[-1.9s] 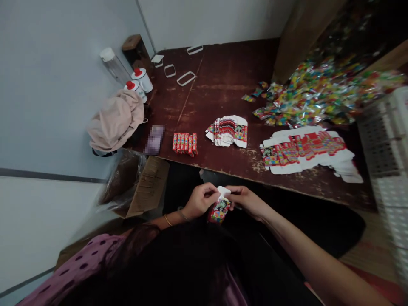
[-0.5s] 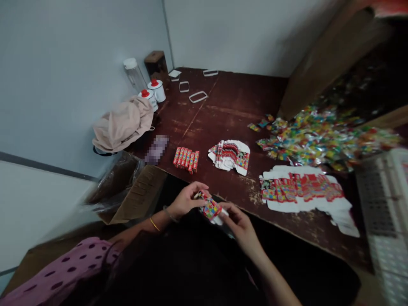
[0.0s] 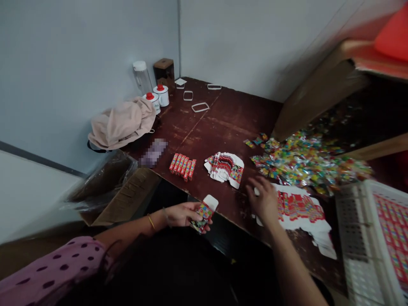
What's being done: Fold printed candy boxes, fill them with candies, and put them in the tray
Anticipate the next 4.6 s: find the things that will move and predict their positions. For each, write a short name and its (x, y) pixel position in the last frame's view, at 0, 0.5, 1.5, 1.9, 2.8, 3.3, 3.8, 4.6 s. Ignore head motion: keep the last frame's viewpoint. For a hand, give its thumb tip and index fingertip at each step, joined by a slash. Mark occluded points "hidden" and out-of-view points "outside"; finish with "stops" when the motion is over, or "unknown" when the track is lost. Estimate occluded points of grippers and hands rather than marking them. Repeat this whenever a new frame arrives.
red printed candy box: (203, 215) (216, 201) (212, 212) (204, 213) (201, 184) (197, 169) stops
red printed candy box: hidden hidden hidden hidden hidden (236, 174) (223, 182) (212, 209)
left hand: (204, 222)/(212, 214) (221, 212)/(222, 202) (217, 207)/(217, 212) (210, 202)/(217, 205) (197, 200)/(200, 189) (205, 210)/(210, 208) (217, 196)/(223, 199) (222, 207)/(216, 209)
right hand: (249, 186)/(248, 179) (260, 174)/(259, 168) (215, 210)/(212, 206) (214, 207)/(210, 201) (203, 176)/(204, 171) (236, 185)/(232, 180) (230, 201)/(224, 194) (221, 205)/(223, 198)

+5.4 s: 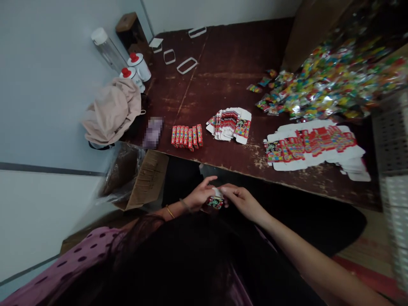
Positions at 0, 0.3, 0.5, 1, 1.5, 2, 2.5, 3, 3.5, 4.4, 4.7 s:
red printed candy box: (216, 200) (216, 198) (213, 200) (215, 178) (219, 162) (219, 168) (218, 173) (214, 167) (208, 141) (204, 135) (204, 135)
red printed candy box: hidden hidden hidden hidden hidden hidden hidden hidden hidden (244, 126) (221, 156)
colorful wrapped candy: hidden hidden hidden hidden (259, 104) (224, 160) hidden hidden hidden hidden hidden
left hand: (220, 193)/(219, 178) (216, 198)/(224, 189) (215, 200)/(222, 187) (215, 188)/(217, 175) (227, 166)/(228, 163) (226, 178)/(223, 169) (222, 166)/(227, 169) (220, 172)/(222, 167) (213, 171)/(212, 157) (234, 161)/(238, 163) (226, 152)/(232, 155)
right hand: (220, 190)/(217, 197) (217, 188)/(213, 189) (220, 197)/(212, 192) (224, 173)/(219, 168) (258, 107)/(258, 111) (227, 162)/(225, 164) (219, 166)/(217, 164) (220, 161)/(215, 159) (205, 134)/(207, 130) (246, 134)/(242, 134) (232, 167)/(225, 162)

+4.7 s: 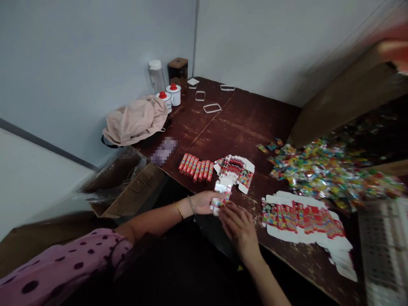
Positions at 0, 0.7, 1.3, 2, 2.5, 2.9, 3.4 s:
red printed candy box: (221, 199) (220, 216) (209, 251) (205, 247) (226, 229) (226, 201) (231, 205)
colorful wrapped candy: hidden hidden hidden hidden hidden (271, 170) (243, 195)
left hand: (228, 198)/(231, 202) (232, 220)/(225, 218) (213, 238)/(215, 231) (209, 247)/(216, 237) (224, 243)/(230, 238) (230, 211)/(232, 200) (232, 216)/(236, 201)
right hand: (229, 214)/(223, 206) (231, 212)/(232, 205) (215, 246)/(211, 238) (208, 248)/(204, 233) (249, 190)/(247, 188) (273, 173)/(273, 174) (253, 195)/(251, 194)

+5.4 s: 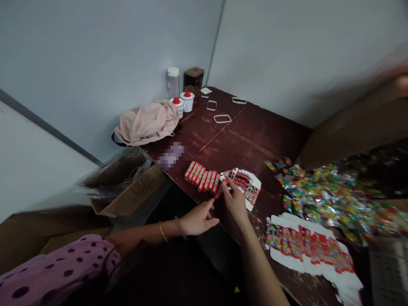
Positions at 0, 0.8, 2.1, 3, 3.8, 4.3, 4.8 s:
red printed candy box: hidden (227, 223) (211, 269) (205, 269) (232, 222) (227, 227) (225, 231)
colorful wrapped candy: hidden hidden hidden hidden (287, 196) (235, 219) hidden
left hand: (220, 223)/(218, 200) (237, 231)/(237, 227) (217, 255)/(219, 243) (213, 270)/(222, 258) (236, 233)/(238, 225) (237, 241)/(234, 230) (233, 222)/(232, 229)

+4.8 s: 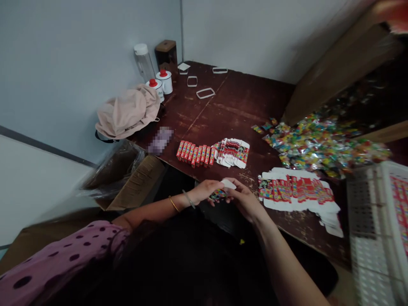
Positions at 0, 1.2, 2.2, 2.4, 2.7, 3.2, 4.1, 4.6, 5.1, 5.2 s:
red printed candy box: (220, 193) (215, 156) hidden hidden hidden hidden hidden hidden hidden hidden
row of red candy boxes: (195, 154) (199, 153) (208, 171) (248, 182) outside outside outside outside outside outside
left hand: (226, 183)/(227, 190) (187, 147)/(186, 146) (197, 171)/(196, 167) (230, 179)/(226, 175) outside outside (239, 191)/(234, 185) (241, 202)/(240, 194) (231, 206)/(233, 196) (230, 206)/(233, 197)
right hand: (225, 187)/(222, 182) (213, 150)/(212, 155) (228, 177)/(229, 170) (274, 198)/(279, 187) outside outside outside outside unknown

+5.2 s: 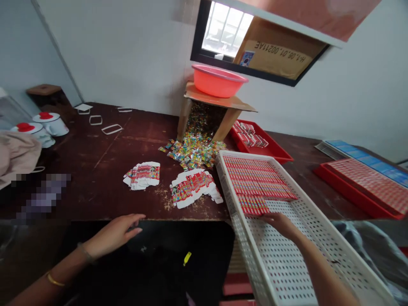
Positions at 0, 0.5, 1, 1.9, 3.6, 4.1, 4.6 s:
row of red candy boxes: (254, 205) (237, 208) hidden hidden hidden hidden hidden
red printed candy box: hidden hidden (150, 172) (132, 224) (135, 221) (138, 199) (134, 219)
left hand: (141, 226)/(147, 216) (136, 242)/(142, 229) (130, 225)/(138, 219) (142, 222)/(140, 222) (133, 232)/(142, 223) (142, 208)/(145, 198) (140, 228)/(144, 219)
right hand: (263, 215)/(264, 219) (160, 200)/(160, 200) (155, 182)/(153, 182) (137, 215)/(141, 206) (156, 181)/(157, 179) (141, 182)/(145, 184) (136, 206)/(139, 210)

